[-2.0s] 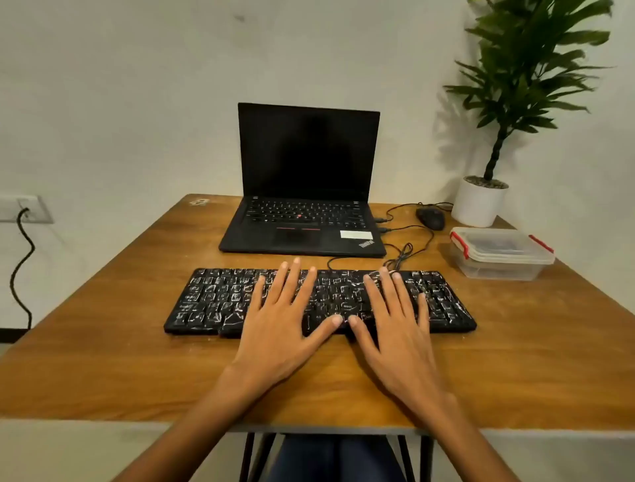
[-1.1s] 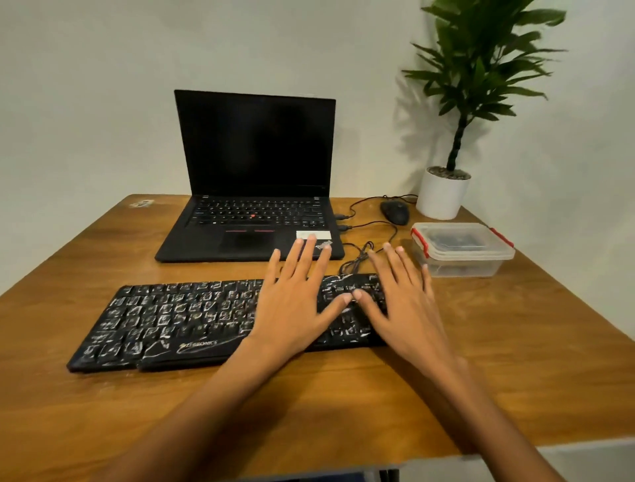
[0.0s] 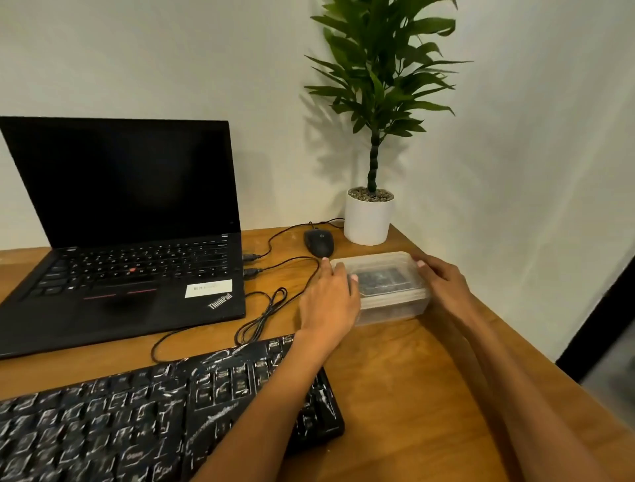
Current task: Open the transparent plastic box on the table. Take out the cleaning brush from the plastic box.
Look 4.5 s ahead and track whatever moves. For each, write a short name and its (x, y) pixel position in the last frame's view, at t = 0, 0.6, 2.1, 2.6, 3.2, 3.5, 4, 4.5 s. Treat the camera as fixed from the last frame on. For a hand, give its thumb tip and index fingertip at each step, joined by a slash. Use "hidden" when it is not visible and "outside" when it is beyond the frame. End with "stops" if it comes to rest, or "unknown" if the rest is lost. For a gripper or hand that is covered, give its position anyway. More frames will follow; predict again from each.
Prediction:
transparent plastic box lid: (379, 277) (381, 278) (380, 273) (409, 306) (415, 349) (413, 345) (401, 341) (401, 341)
left hand: (355, 272)/(342, 259) (330, 276)/(333, 255) (324, 277)/(325, 296) (349, 319)/(359, 323) (363, 347)/(361, 359) (363, 345)/(358, 349) (371, 286)/(364, 276) (367, 287)/(356, 261)
right hand: (417, 261)/(407, 252) (423, 265)/(410, 257) (425, 254)/(420, 256) (457, 256)/(453, 275) (460, 338)/(459, 343) (454, 332)/(457, 338) (426, 263)/(427, 266) (392, 267)/(396, 262)

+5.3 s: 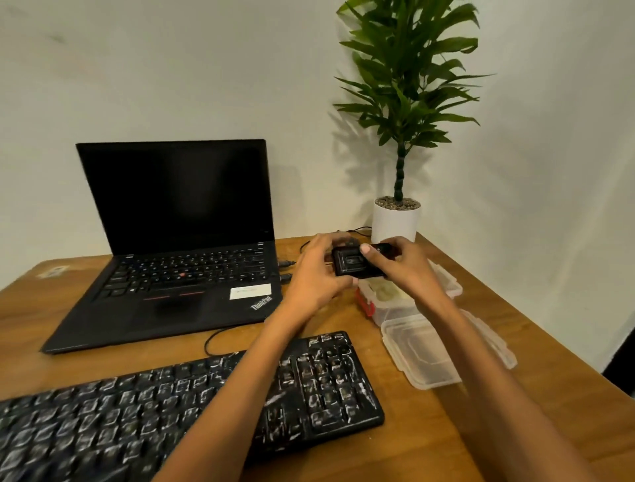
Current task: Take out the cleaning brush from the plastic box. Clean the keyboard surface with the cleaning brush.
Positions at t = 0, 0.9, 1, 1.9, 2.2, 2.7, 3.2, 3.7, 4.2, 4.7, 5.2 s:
black cleaning brush: (361, 259) (143, 339) (143, 340) (125, 302) (51, 331) outside outside outside outside outside outside
left hand: (355, 279)/(352, 235) (134, 317)/(158, 313) (135, 320)/(157, 320) (107, 326)/(126, 312) outside outside outside outside outside outside outside
right hand: (361, 242)/(374, 245) (142, 327)/(138, 333) (143, 324)/(142, 335) (141, 297)/(152, 293) (67, 314)/(89, 304) outside outside outside outside outside outside

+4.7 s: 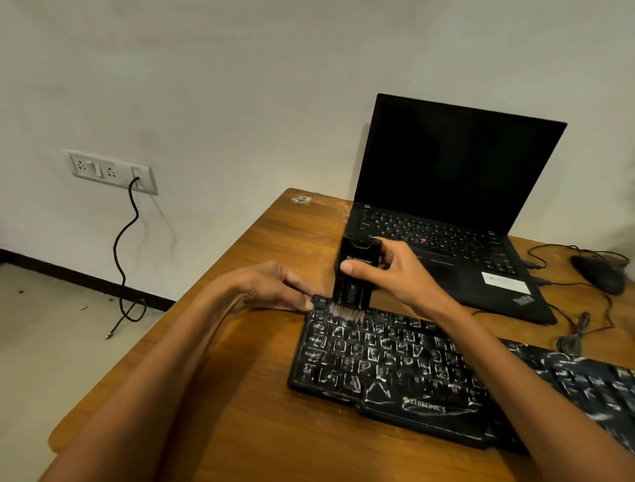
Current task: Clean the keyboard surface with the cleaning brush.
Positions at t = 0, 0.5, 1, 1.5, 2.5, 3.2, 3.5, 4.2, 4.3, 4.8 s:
black cleaning brush: (356, 276) (360, 268) (321, 282) (360, 293) (385, 283) (360, 279) (357, 275) (334, 312) (359, 312) (366, 302)
left hand: (304, 310)/(316, 300) (305, 310)/(316, 299) (300, 312)/(314, 299) (305, 310)/(319, 300) (312, 319)/(331, 294) (313, 319)/(334, 294) (313, 318)/(333, 292) (315, 313)/(324, 319) (320, 312)/(340, 314) (319, 313)/(342, 307)
right hand: (342, 266)/(343, 251) (345, 262)/(348, 248) (302, 288)/(305, 268) (337, 297)/(341, 277) (369, 282)/(370, 269) (338, 278)/(343, 263) (336, 273)/(343, 260) (317, 321)/(312, 288) (334, 315)/(335, 295) (345, 302)/(346, 288)

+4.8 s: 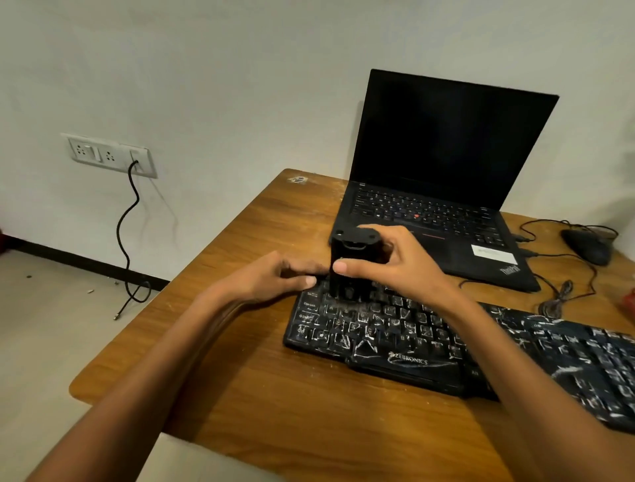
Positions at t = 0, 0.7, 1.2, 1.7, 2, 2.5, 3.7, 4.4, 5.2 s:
black cleaning brush: (354, 265) (368, 252) (359, 249) (327, 286) (327, 274) (335, 272) (367, 286) (325, 290) (336, 292)
left hand: (313, 281)/(334, 275) (306, 294)/(324, 278) (307, 296)/(324, 278) (307, 297)/(318, 290) (301, 299)/(315, 298) (298, 301)/(314, 286) (296, 329)/(312, 303) (296, 327)/(312, 311) (294, 326)/(315, 302)
right hand: (333, 264)/(336, 254) (349, 248)/(355, 237) (348, 239)/(352, 227) (311, 298)/(312, 275) (311, 284)/(313, 264) (318, 266)/(326, 256) (342, 279)/(354, 269) (300, 297)/(306, 279) (312, 286)/(319, 274)

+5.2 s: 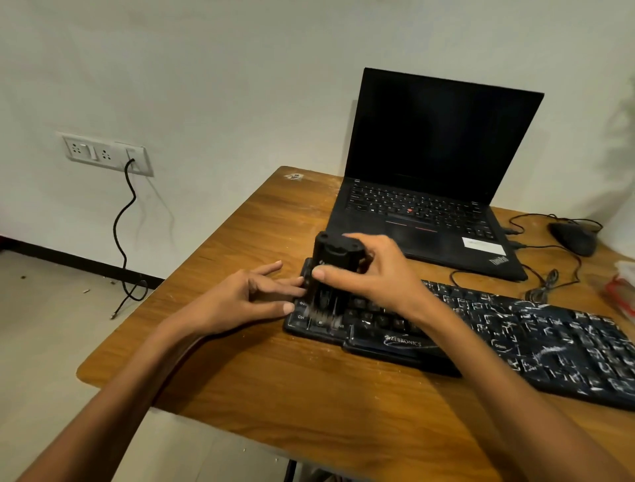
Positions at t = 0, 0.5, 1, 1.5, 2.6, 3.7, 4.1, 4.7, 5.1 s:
black cleaning brush: (333, 277) (356, 281) (406, 288) (369, 295) (387, 291) (432, 298) (442, 317) (414, 294) (419, 261)
left hand: (294, 312)/(313, 289) (295, 313)/(312, 290) (331, 311)/(343, 291) (329, 313)/(345, 301) (329, 313)/(343, 296) (354, 331)/(365, 307) (352, 336)/(367, 303) (358, 331)/(371, 308) (357, 333)/(371, 309)
right hand: (310, 272)/(317, 261) (335, 279)/(342, 265) (386, 280)/(387, 271) (350, 301)/(345, 279) (364, 287)/(368, 265) (408, 312)/(406, 286) (429, 332)/(423, 307) (396, 287)/(399, 270) (398, 259)/(403, 246)

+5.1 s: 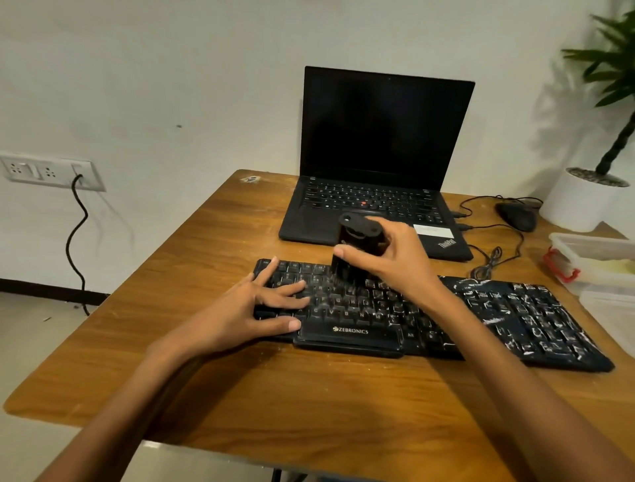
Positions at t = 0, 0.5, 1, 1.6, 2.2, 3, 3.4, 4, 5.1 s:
black cleaning brush: (355, 250) (360, 278) (381, 275) (401, 265) (346, 258) (372, 244) (376, 253) (337, 244) (342, 240)
left hand: (300, 328)/(317, 303) (305, 320)/(317, 282) (305, 321)/(316, 285) (314, 311)/(323, 274) (323, 314)/(328, 272) (325, 317)/(326, 263) (325, 312)/(317, 260) (324, 310)/(322, 257) (326, 307)/(320, 244)
right hand: (335, 251)/(340, 238) (340, 281)/(341, 265) (358, 277)/(355, 259) (380, 269)/(381, 248) (326, 262)/(326, 245) (356, 237)/(356, 223) (356, 253)/(352, 236) (320, 248)/(319, 229) (328, 237)/(330, 214)

